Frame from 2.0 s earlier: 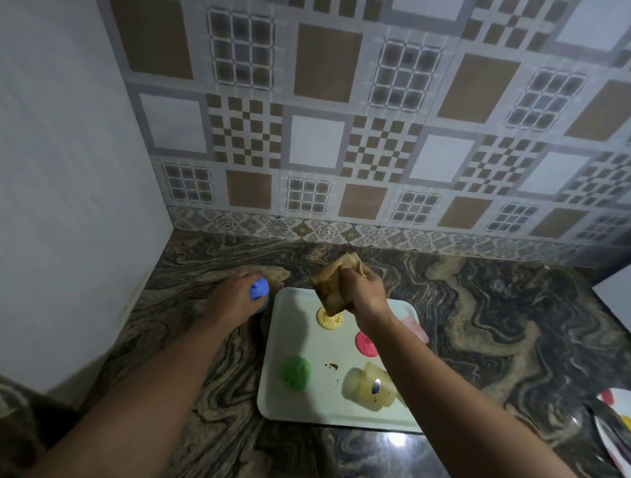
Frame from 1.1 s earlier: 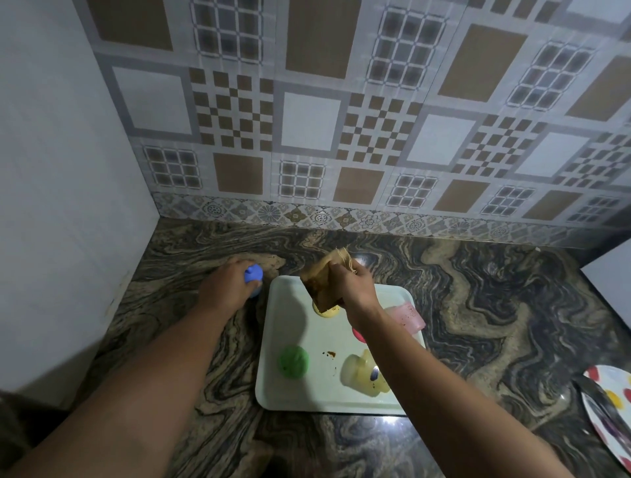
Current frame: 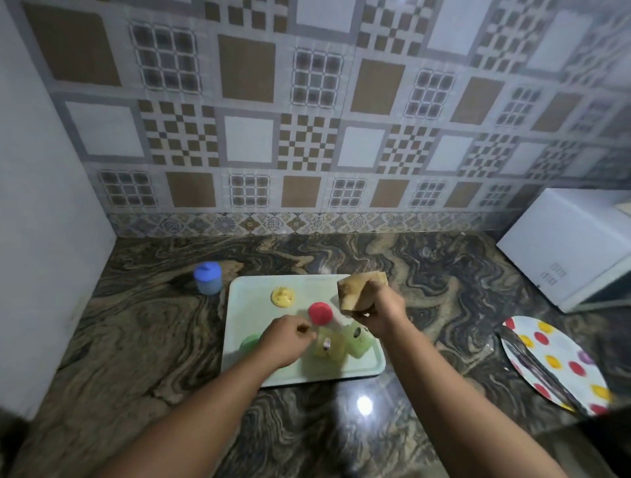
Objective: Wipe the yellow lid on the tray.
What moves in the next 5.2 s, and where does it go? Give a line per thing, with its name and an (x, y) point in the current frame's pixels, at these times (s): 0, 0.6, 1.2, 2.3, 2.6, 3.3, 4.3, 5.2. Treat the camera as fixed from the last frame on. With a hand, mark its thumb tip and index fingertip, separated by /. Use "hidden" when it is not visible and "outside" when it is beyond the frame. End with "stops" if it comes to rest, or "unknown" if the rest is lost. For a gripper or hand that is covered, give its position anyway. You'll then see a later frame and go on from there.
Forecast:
brown folded cloth: (360, 292) (375, 315) (327, 303) (298, 281) (268, 278) (310, 257) (299, 262) (303, 260)
translucent yellow cup: (326, 344) (326, 342) (271, 320) (279, 283) (279, 283) (282, 285) (284, 276) (285, 278)
left hand: (313, 335)/(310, 341) (319, 338)/(321, 340) (259, 327)/(267, 329) (263, 281)/(267, 274) (256, 286)/(265, 273) (265, 283)/(270, 277) (271, 274)/(276, 277) (272, 273)/(277, 274)
right hand: (364, 292)/(364, 288) (380, 316)/(378, 312) (345, 300)/(334, 299) (290, 260)/(280, 274) (260, 291)/(265, 263) (316, 238)/(301, 257) (291, 268)/(282, 258) (292, 268)/(284, 265)

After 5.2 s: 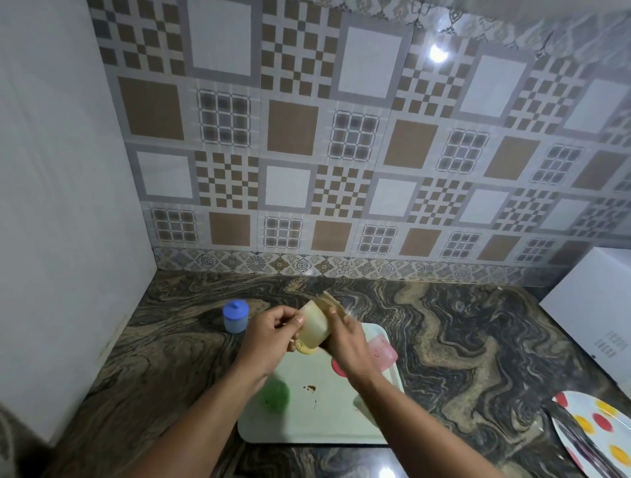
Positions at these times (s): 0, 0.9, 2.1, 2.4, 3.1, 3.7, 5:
brown folded cloth: (331, 307) (320, 297) (317, 281) (315, 289) (318, 283) (306, 333) (309, 316)
translucent yellow cup: (313, 324) (304, 317) (300, 302) (302, 300) (294, 298) (291, 310) (231, 338)
left hand: (300, 318)/(305, 320) (296, 316)/(294, 328) (287, 293)/(290, 305) (293, 306)/(297, 308) (279, 303)/(284, 299) (293, 327)/(277, 333) (241, 345)/(225, 334)
right hand: (320, 315)/(312, 311) (318, 294)/(301, 300) (318, 277)/(300, 283) (320, 281)/(305, 292) (314, 288)/(304, 274) (313, 315)/(287, 319) (318, 327)/(315, 327)

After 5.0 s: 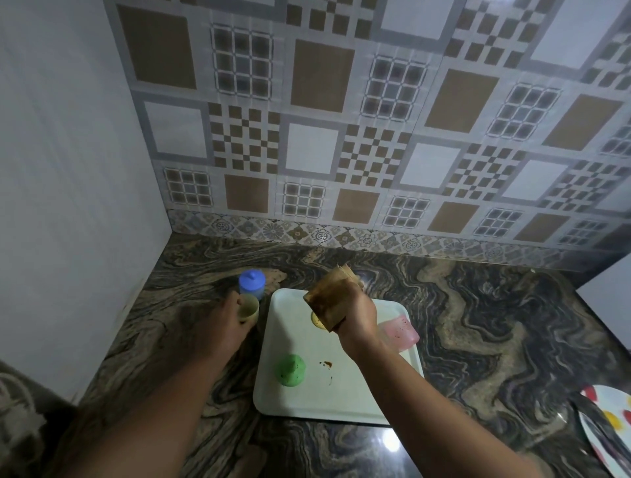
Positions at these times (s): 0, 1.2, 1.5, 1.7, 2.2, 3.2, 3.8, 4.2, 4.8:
brown folded cloth: (329, 294) (366, 305) (374, 308) (377, 307) (352, 305) (325, 316) (364, 305) (344, 336) (363, 340)
yellow lid: (317, 320) (331, 318) (331, 314) (332, 312) (328, 299) (316, 304) (320, 309) (328, 322) (350, 357)
left hand: (257, 318)/(241, 306) (325, 330)/(317, 315) (326, 333)/(316, 311) (332, 329)/(323, 310) (331, 313)/(312, 290) (313, 320)/(321, 312) (306, 314)/(308, 305) (325, 326)/(334, 305) (325, 343)/(330, 334)

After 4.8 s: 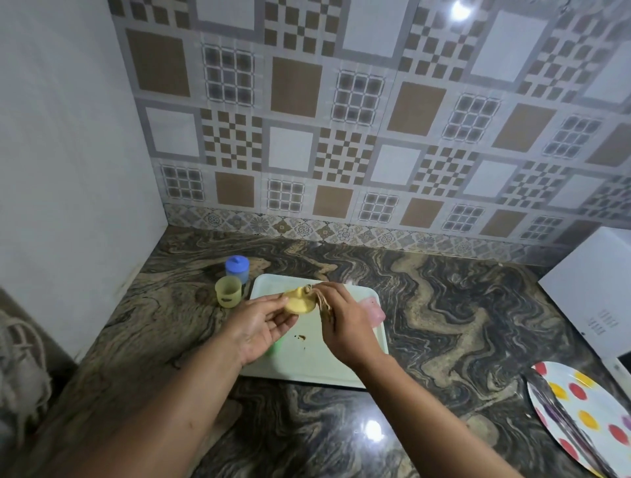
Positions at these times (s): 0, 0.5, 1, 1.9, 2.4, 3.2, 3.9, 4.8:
brown folded cloth: (321, 302) (329, 296) (335, 296) (334, 295) (336, 294) (339, 288) (336, 285) (335, 297)
yellow lid: (300, 301) (309, 311) (309, 312) (310, 295) (307, 303) (313, 300) (306, 290) (305, 301)
left hand: (289, 303)/(294, 297) (298, 310)/(307, 306) (298, 312)/(306, 306) (309, 304)/(309, 291) (296, 306)/(298, 298) (300, 297)/(306, 285) (298, 292)/(302, 286) (296, 301)/(301, 285)
right hand: (322, 306)/(310, 290) (337, 304)/(325, 288) (344, 303)/(330, 284) (336, 296)/(325, 281) (345, 296)/(333, 284) (337, 290)/(329, 281) (340, 288)/(330, 271) (340, 293)/(331, 292)

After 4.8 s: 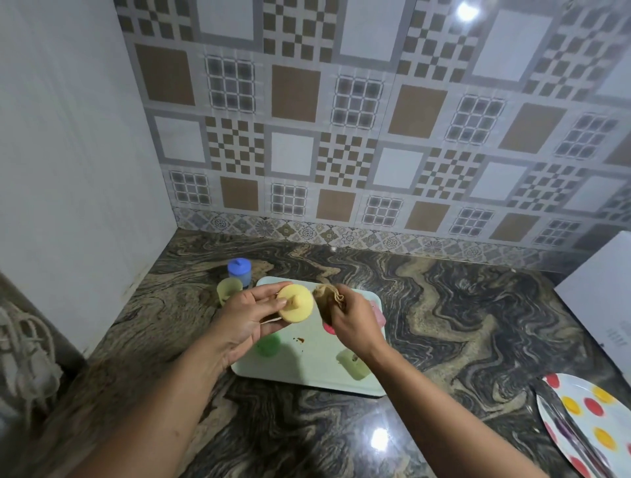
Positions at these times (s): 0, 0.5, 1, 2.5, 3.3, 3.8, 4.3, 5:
brown folded cloth: (327, 300) (317, 298) (307, 309) (285, 294) (272, 279) (281, 296) (288, 284) (292, 279)
yellow lid: (295, 303) (287, 301) (289, 292) (270, 285) (258, 266) (252, 255) (262, 258) (267, 257)
left hand: (286, 303)/(292, 287) (286, 301)/(283, 295) (283, 300)/(288, 295) (258, 285)/(264, 279) (264, 280)/(274, 274) (245, 254)/(248, 255) (255, 258)/(260, 255) (257, 259)/(259, 257)
right hand: (332, 296)/(324, 295) (330, 291)/(318, 288) (301, 309)/(308, 302) (292, 288)/(274, 270) (283, 283)/(270, 262) (283, 298)/(271, 291) (294, 279)/(285, 257) (291, 275)/(283, 258)

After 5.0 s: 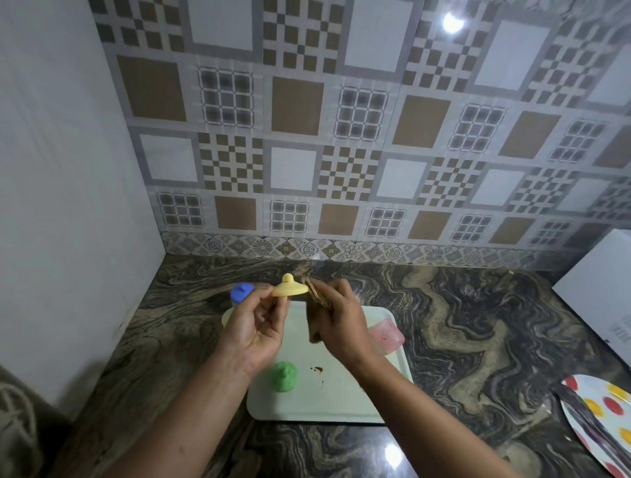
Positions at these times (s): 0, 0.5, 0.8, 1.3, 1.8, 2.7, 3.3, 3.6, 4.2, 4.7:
brown folded cloth: (314, 307) (314, 315) (315, 317) (312, 320) (320, 320) (304, 284) (308, 313) (318, 323) (315, 317) (317, 316)
yellow lid: (290, 287) (290, 301) (292, 293) (294, 292) (281, 297) (291, 304) (287, 294) (278, 308) (284, 308) (286, 298)
left hand: (279, 290)/(281, 288) (274, 295)/(279, 293) (292, 307)/(284, 287) (288, 311)/(289, 299) (278, 311)/(276, 303) (284, 308)/(289, 297) (282, 294)/(282, 283) (269, 302)/(277, 297) (279, 310)/(282, 295) (292, 314)/(274, 267)
right hand: (313, 302)/(303, 285) (306, 297)/(303, 296) (318, 303)/(310, 290) (308, 296)/(314, 302) (318, 298)/(325, 308) (314, 289)/(301, 275) (297, 307)/(292, 298) (320, 313)/(310, 294) (303, 303)/(318, 315) (314, 306)/(299, 303)

